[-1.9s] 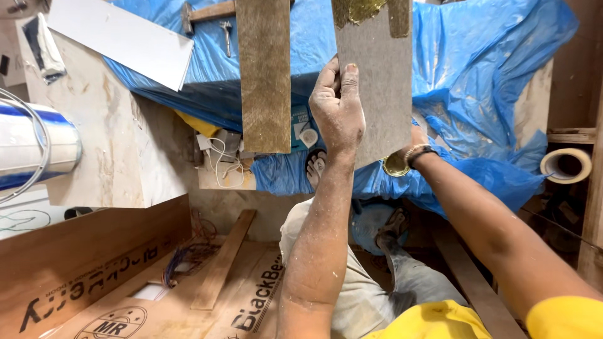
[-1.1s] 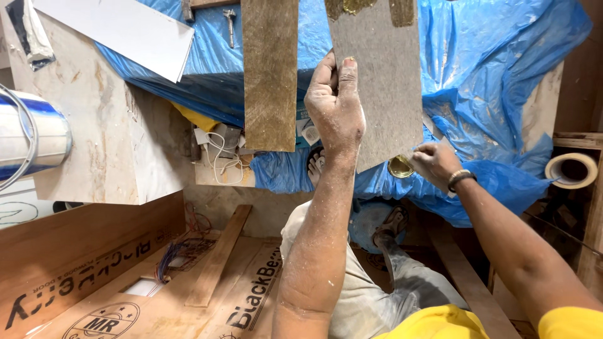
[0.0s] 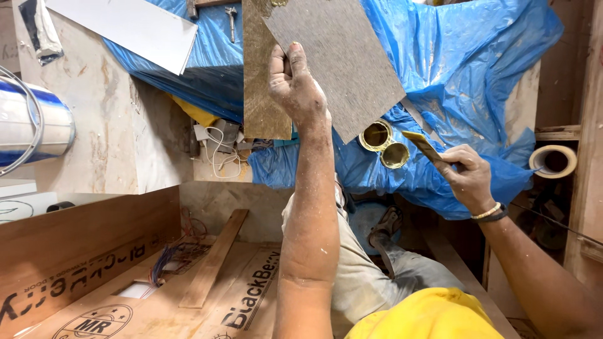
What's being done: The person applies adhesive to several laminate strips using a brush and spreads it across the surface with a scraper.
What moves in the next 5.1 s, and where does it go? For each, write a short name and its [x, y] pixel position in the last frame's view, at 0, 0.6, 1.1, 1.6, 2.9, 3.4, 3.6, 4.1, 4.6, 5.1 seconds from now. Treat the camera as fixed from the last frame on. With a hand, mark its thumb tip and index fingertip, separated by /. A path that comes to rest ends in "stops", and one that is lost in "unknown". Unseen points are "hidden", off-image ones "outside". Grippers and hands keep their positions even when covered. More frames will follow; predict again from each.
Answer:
long grey laminate strip, partly glue-coated: [330, 47] [321, 43] outside outside [407, 1] [459, 15] [443, 22] [446, 9] [448, 5] [454, 15]
flat scraper with yellow glue-covered tip: [435, 158] [430, 160] [511, 82] [493, 77] [467, 88] outside [470, 16] outside [533, 26] [500, 41]
left hand: [296, 50]/[297, 41] [291, 52]/[286, 42] [371, 42]/[372, 30] [396, 50]/[401, 29] [364, 42]/[368, 32] [404, 50]/[409, 36] [398, 51]/[403, 37] [388, 50]/[393, 38] [397, 52]/[400, 39] [405, 54]/[409, 40]
right hand: [435, 164]/[439, 159] [438, 161]/[434, 155] [520, 83]/[513, 75] [489, 61]/[486, 68] [473, 104]/[469, 95] outside [488, 28]/[485, 18] [520, 12]/[517, 4] [546, 42]/[544, 36] [506, 48]/[504, 39]

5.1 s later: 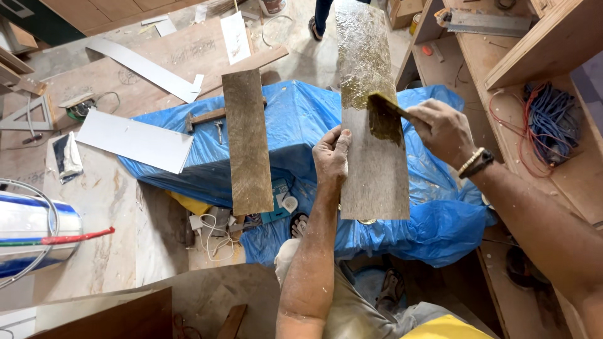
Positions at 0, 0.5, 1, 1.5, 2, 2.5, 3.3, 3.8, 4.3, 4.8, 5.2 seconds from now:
long grey laminate strip, partly glue-coated: [370, 105] [363, 97] [358, 102] [353, 111] [353, 107] [346, 101] [400, 118] [403, 106] [392, 102] [387, 94] [400, 107]
flat scraper with yellow glue-covered tip: [403, 114] [399, 170] [416, 175] [427, 184] [395, 157] [415, 197] [408, 111] [432, 110] [408, 130] [400, 143] [419, 119]
left hand: [347, 132]/[348, 125] [340, 129]/[343, 123] [336, 128]/[338, 123] [328, 133]/[330, 128] [332, 133]/[335, 127] [329, 130]/[329, 125] [394, 153]/[387, 125] [384, 144]/[378, 126] [379, 141]/[376, 125] [385, 146]/[378, 122] [387, 149]/[380, 127]
right hand: [408, 117]/[406, 113] [412, 177]/[406, 169] [430, 181]/[426, 174] [435, 182]/[433, 175] [402, 161]/[400, 157] [423, 199]/[420, 192] [412, 114]/[409, 105] [433, 102]/[431, 96] [411, 125]/[408, 116] [399, 139]/[396, 129] [421, 113]/[418, 106]

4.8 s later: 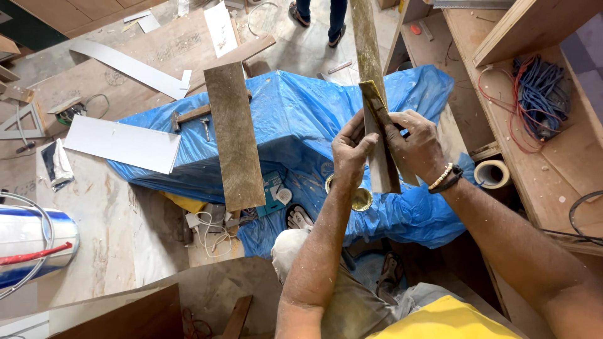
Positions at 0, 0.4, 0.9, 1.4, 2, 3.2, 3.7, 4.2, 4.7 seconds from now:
long grey laminate strip, partly glue-coated: [372, 80] [386, 92] [380, 81] [379, 86] [355, 86] [341, 86] [397, 90] [395, 94] [356, 103]
flat scraper with yellow glue-covered tip: [387, 130] [406, 104] [380, 110] [396, 116] [380, 163] [445, 163] [447, 99] [439, 118] [412, 132]
left hand: [372, 133]/[364, 109] [376, 136]/[368, 114] [374, 137]/[369, 112] [367, 133]/[363, 113] [358, 126]/[351, 110] [323, 125]/[318, 111] [370, 138]/[361, 120] [359, 126]/[371, 125] [322, 124]/[360, 110]
right hand: [386, 125]/[383, 116] [407, 98]/[404, 90] [385, 106]/[383, 97] [399, 117]/[396, 110] [381, 160]/[378, 151] [442, 169]/[439, 166] [452, 102]/[440, 104] [443, 112]/[431, 106] [418, 127]/[403, 124]

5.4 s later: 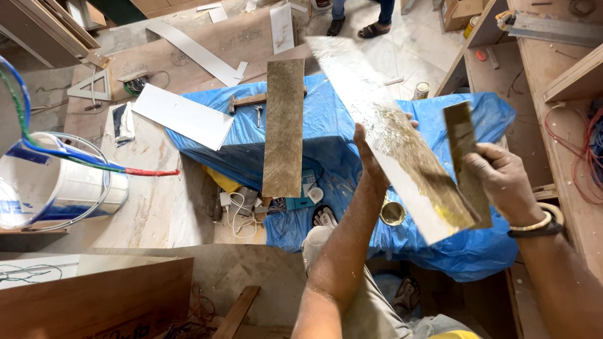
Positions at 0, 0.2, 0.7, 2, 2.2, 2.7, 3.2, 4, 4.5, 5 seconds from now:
long grey laminate strip, partly glue-coated: [388, 132] [375, 125] [350, 132] [363, 127] [361, 125] [360, 132] [379, 126] [351, 129] [353, 133] [345, 128]
flat scraper with yellow glue-covered tip: [468, 165] [431, 173] [411, 185] [403, 164] [409, 182] [405, 215] [461, 204] [417, 216] [448, 211] [422, 216]
left hand: [355, 126]/[396, 110] [351, 126]/[381, 115] [341, 136]/[353, 129] [345, 130]/[383, 125] [348, 129]/[376, 127] [347, 127]/[364, 123] [374, 134]/[385, 128] [345, 134]/[356, 128] [340, 134]/[351, 129] [344, 135]/[347, 127]
right hand: [466, 159]/[458, 154] [442, 175]/[442, 168] [420, 192]/[415, 187] [410, 165]/[407, 158] [406, 179]/[401, 172] [415, 226]/[410, 219] [462, 205]/[457, 200] [420, 224]/[416, 216] [440, 214]/[437, 210] [425, 224]/[422, 216]

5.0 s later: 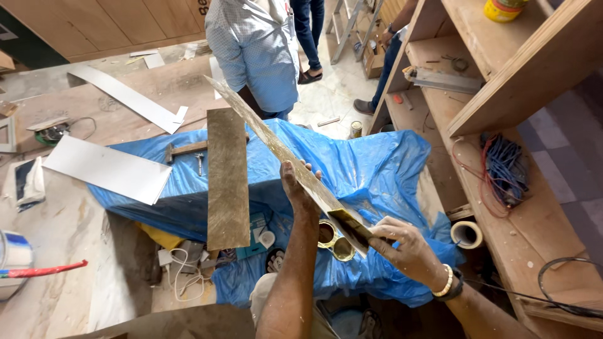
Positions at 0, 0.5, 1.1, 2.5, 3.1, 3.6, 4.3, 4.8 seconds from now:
long grey laminate strip, partly glue-coated: [287, 160] [290, 163] [306, 161] [302, 156] [301, 154] [292, 162] [271, 175] [256, 178]
flat scraper with yellow glue-covered tip: [366, 237] [397, 225] [364, 212] [364, 241] [364, 244] [385, 250] hidden hidden
left hand: [287, 167]/[291, 158] [286, 167]/[286, 160] [301, 166]/[307, 156] [300, 165]/[305, 158] [298, 163]/[306, 157] [282, 166]/[296, 159] [250, 168]/[257, 157] [243, 177]/[247, 167]
right hand: [369, 244]/[366, 237] [395, 228]/[393, 224] [362, 210]/[358, 204] [362, 241]/[361, 238] [362, 246]/[360, 243] [387, 253]/[384, 249] [351, 239]/[350, 236] [326, 231]/[328, 231]

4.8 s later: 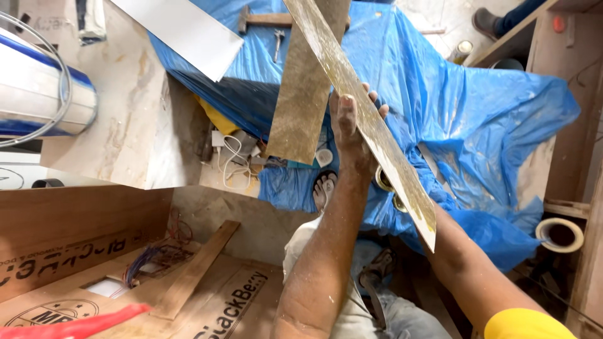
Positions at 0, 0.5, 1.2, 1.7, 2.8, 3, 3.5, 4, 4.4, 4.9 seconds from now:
long grey laminate strip, partly glue-coated: [356, 104] [374, 99] [384, 121] [373, 115] [352, 108] [361, 106] [405, 106] [404, 105] [419, 112] [441, 119]
flat scraper with yellow glue-covered tip: hidden [443, 226] [443, 234] [461, 198] [457, 205] [479, 202] [439, 193] [462, 231] [457, 268] [504, 180]
left hand: [342, 101]/[345, 80] [353, 88]/[357, 69] [353, 95]/[355, 74] [330, 92]/[345, 69] [300, 87]/[357, 54] [317, 85]/[373, 57] [374, 95]/[421, 83] [375, 95]/[423, 83] [392, 104]/[428, 80] [403, 102]/[468, 97]
right hand: [384, 170]/[384, 170] [428, 201]/[423, 195] [426, 204]/[423, 197] [467, 203]/[468, 197] [467, 209]/[462, 201] [485, 205]/[489, 197] [446, 216]/[443, 200] [483, 248]/[481, 235] [451, 249]/[451, 249] [505, 187]/[511, 174]

